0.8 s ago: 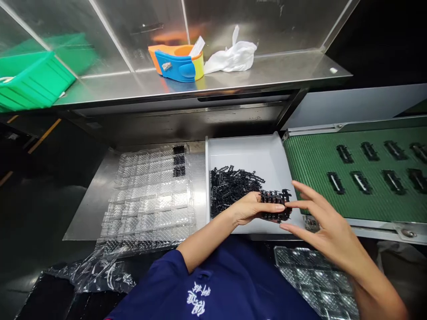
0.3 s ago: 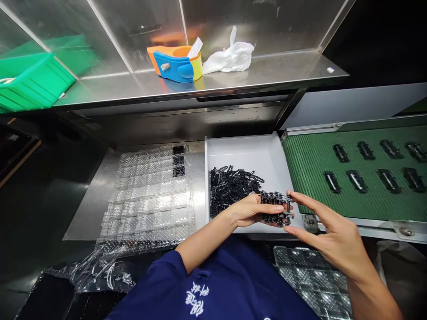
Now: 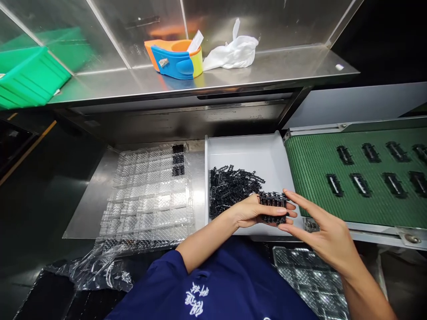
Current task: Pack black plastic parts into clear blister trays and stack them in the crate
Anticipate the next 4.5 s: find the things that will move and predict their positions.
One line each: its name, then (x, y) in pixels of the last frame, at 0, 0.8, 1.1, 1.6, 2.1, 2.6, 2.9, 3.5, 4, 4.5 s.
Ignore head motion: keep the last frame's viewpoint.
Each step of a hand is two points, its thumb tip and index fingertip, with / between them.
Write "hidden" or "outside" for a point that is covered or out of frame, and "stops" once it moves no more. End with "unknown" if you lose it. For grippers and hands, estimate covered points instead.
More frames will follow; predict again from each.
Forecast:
stack of black plastic parts: (273, 208) (272, 221) (277, 228) (290, 233) (296, 242) (279, 238) (231, 240) (178, 187) stops
left hand: (289, 214)/(292, 208) (287, 229)/(289, 221) (292, 232)/(292, 221) (304, 236)/(305, 225) (314, 249)/(309, 233) (309, 261)/(296, 229) (243, 253)/(236, 221) (163, 201)/(161, 194) (174, 192)/(172, 183) (174, 193)/(174, 184)
right hand: (284, 222)/(285, 193) (294, 222)/(290, 211) (289, 246)/(287, 210) (303, 253)/(304, 216) (312, 264)/(328, 216) (305, 240)/(297, 214) (239, 241)/(224, 234) (176, 191)/(179, 184) (182, 190)/(181, 182) (179, 191)/(178, 179)

